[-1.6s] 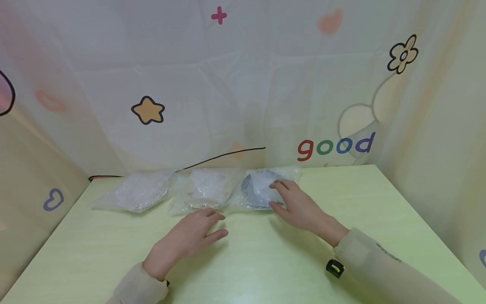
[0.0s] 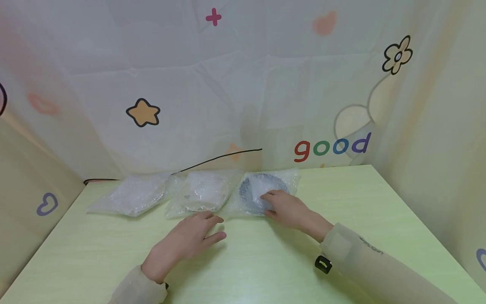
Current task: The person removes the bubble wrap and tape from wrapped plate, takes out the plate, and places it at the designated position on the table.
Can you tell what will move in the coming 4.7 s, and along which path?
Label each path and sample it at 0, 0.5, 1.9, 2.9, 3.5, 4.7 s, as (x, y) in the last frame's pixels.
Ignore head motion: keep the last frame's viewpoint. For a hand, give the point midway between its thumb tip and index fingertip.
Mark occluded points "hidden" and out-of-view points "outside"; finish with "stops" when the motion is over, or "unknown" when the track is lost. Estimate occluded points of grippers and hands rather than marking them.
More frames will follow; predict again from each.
blue plate: (264, 193) (265, 198) (259, 214) (250, 223) stops
bubble wrap sheet: (263, 193) (263, 199) (257, 218) (251, 229) stops
left hand: (228, 222) (227, 220) (230, 213) (232, 214) (235, 216) (248, 222)
right hand: (265, 202) (268, 207) (270, 220) (266, 226) stops

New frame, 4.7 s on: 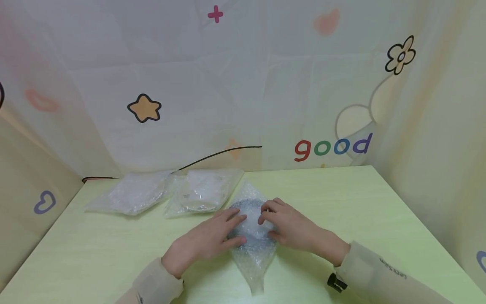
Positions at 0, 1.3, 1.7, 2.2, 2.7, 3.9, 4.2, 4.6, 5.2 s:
right hand: (267, 224) (273, 223) (273, 222) (274, 220) (280, 225) stops

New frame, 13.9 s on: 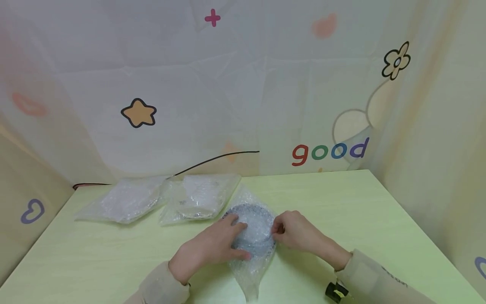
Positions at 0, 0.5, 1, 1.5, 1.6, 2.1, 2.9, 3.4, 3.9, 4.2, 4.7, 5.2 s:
right hand: (274, 231) (276, 231) (275, 232) (274, 232) (273, 231) (273, 231) (271, 229) (270, 228) (271, 226) stops

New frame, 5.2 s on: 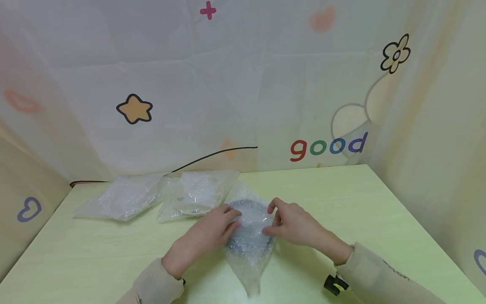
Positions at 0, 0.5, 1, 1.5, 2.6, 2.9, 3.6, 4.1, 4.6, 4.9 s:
left hand: (243, 215) (240, 212) (235, 205) (230, 201) (212, 192) (210, 199) (248, 229) (246, 214) (240, 214) (236, 218)

